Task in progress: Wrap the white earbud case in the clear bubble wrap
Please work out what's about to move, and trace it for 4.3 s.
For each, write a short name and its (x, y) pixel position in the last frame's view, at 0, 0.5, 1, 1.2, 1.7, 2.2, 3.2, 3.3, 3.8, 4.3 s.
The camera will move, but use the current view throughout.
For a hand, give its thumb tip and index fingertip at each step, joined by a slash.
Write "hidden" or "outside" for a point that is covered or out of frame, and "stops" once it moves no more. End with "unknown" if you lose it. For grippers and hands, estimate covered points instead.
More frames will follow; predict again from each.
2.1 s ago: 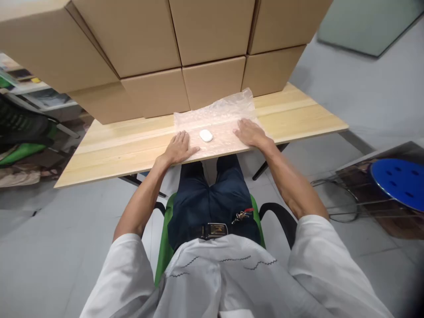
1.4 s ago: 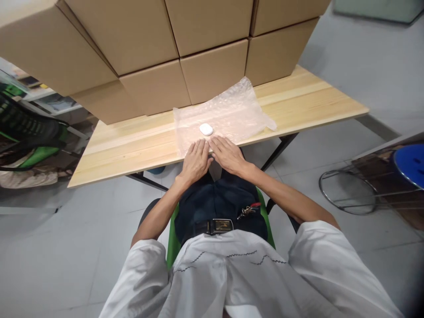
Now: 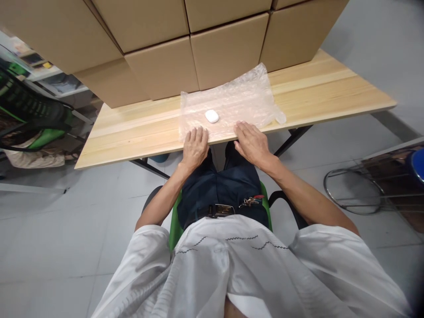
white earbud case: (212, 116) (212, 116) (212, 116) (212, 116) (212, 116) (212, 116) (242, 104) (253, 104) (284, 98) (284, 98)
left hand: (205, 146)/(207, 130) (206, 145)/(207, 130) (206, 146)/(208, 131) (206, 145)/(208, 130) (198, 148)/(198, 132) (207, 147)/(199, 129) (199, 134)/(198, 138) (200, 131)/(197, 134) (211, 119)/(206, 110) (208, 126)/(194, 116)
right hand: (236, 143)/(232, 125) (255, 138)/(254, 118) (249, 138)/(257, 114) (217, 150)/(210, 128) (232, 143)/(233, 123) (226, 146)/(228, 127) (238, 106)/(240, 106) (247, 100)/(250, 99) (212, 122)/(209, 112) (242, 106)/(247, 96)

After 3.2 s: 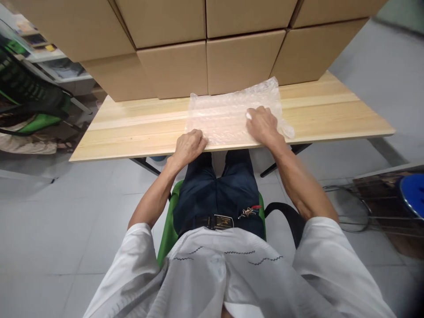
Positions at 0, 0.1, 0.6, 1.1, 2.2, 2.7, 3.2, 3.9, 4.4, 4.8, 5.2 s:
white earbud case: (250, 115) (260, 115) (292, 114) stops
left hand: (204, 139)/(202, 142) (205, 136)/(202, 138) (217, 125)/(213, 115) (213, 131)/(200, 120) (219, 139)/(221, 124) (217, 148)/(222, 135) (211, 149)/(210, 136) (211, 150)/(213, 138) (211, 150)/(214, 139) (211, 151)/(214, 139) (206, 151)/(206, 139)
right hand: (246, 116)/(247, 115) (256, 111)/(257, 110) (218, 128)/(215, 118) (248, 116)/(254, 107) (235, 147)/(235, 128) (234, 152)/(225, 137) (256, 150)/(252, 133) (223, 152)/(213, 136) (244, 151)/(241, 132) (254, 150)/(256, 131) (261, 149)/(264, 131)

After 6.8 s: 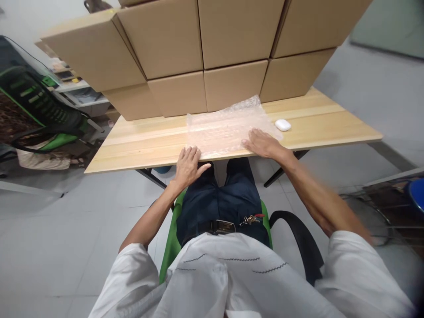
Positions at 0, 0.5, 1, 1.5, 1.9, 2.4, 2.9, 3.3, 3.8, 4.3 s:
white earbud case: (283, 125) (283, 125) (283, 125) (283, 125) (283, 125) (276, 121) (222, 126) (195, 137) (209, 141) (209, 141)
left hand: (205, 160)/(202, 150) (212, 136)/(207, 128) (203, 139)/(199, 136) (211, 126)/(206, 119) (206, 126)/(199, 121) (190, 131)/(190, 127) (185, 151)/(190, 144) (196, 168)/(198, 152) (199, 153)/(205, 147) (204, 157)/(207, 161)
right hand: (242, 140)/(248, 130) (217, 137)/(219, 126) (241, 122)/(248, 118) (220, 118)/(220, 112) (242, 114)/(247, 107) (275, 121)/(275, 121) (218, 125)/(220, 124) (194, 137)/(197, 137) (212, 143)/(208, 136) (235, 157)/(224, 148)

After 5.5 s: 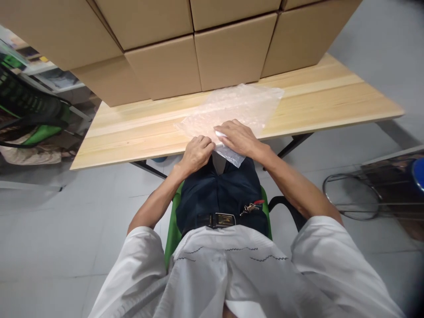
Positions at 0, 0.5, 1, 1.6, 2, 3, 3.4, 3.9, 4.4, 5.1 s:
white earbud case: (219, 133) (221, 134) (230, 132) (224, 133) (220, 134) (230, 126) (235, 126) (233, 127) (228, 128) (226, 129)
clear bubble wrap sheet: (232, 117) (222, 118) (225, 114) (230, 111) (227, 111) (227, 111) (228, 110) (228, 111) (227, 108) (216, 115)
left hand: (211, 147)/(213, 151) (218, 152)/(220, 151) (218, 132)/(221, 134) (221, 130)/(215, 130) (222, 127)/(223, 129) (218, 128)/(217, 129) (223, 123)/(223, 127) (222, 124)/(224, 126) (220, 124)/(222, 124) (198, 138)/(201, 131)
right hand: (219, 137)/(211, 131) (218, 139)/(208, 133) (219, 136)/(210, 123) (220, 146)/(208, 142) (221, 141)/(213, 134) (225, 129)/(227, 127) (236, 124)/(234, 121) (253, 114)/(250, 116) (226, 136)/(219, 130) (225, 134)/(221, 131)

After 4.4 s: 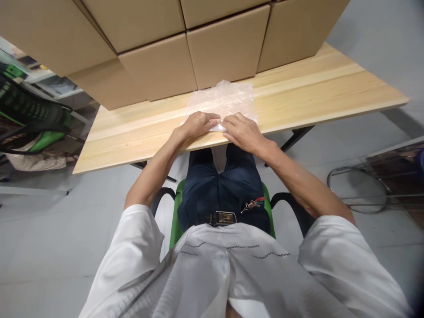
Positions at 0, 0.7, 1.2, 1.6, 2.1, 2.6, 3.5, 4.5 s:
white earbud case: (221, 126) (219, 127) (224, 120) (227, 121) (229, 123) (227, 123) (221, 117) hidden
clear bubble wrap sheet: (222, 106) (211, 114) (215, 110) (212, 110) (212, 112) (214, 110) (218, 111) (217, 111)
left hand: (216, 122)/(219, 122) (194, 138)/(197, 130) (198, 121)/(197, 109) (225, 124)/(224, 116) (225, 134)/(227, 118) (224, 129)/(227, 119) (209, 118)/(204, 125) (214, 119)/(214, 109)
right hand: (223, 134)/(215, 129) (222, 132)/(217, 129) (221, 124)/(221, 126) (226, 117)/(223, 121) (233, 112)/(232, 114) (236, 117)/(232, 114) (227, 117)/(230, 123) (219, 108)/(228, 114)

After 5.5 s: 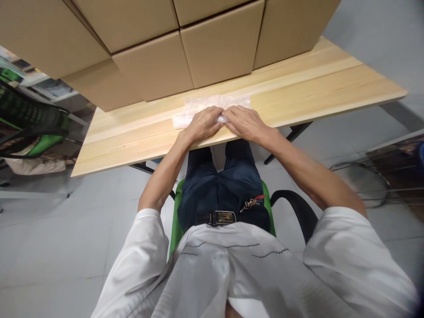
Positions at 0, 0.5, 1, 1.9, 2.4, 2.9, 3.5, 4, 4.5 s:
clear bubble wrap sheet: (215, 110) (218, 110) (224, 110) (221, 107) (216, 105) (208, 103) (208, 105) (203, 110) (200, 109)
left hand: (220, 124)/(224, 115) (219, 120)/(218, 115) (220, 102)/(219, 107) (221, 114)/(218, 102) (212, 108)/(217, 106) (193, 82)/(212, 85) (205, 97)/(217, 94) (202, 102)/(215, 96) (189, 100)/(202, 91)
right hand: (227, 124)/(221, 119) (225, 119)/(223, 117) (231, 101)/(232, 108) (222, 116)/(224, 97) (219, 106)/(220, 96) (200, 91)/(201, 80) (193, 102)/(201, 85) (203, 106)/(199, 90) (197, 116)/(202, 102)

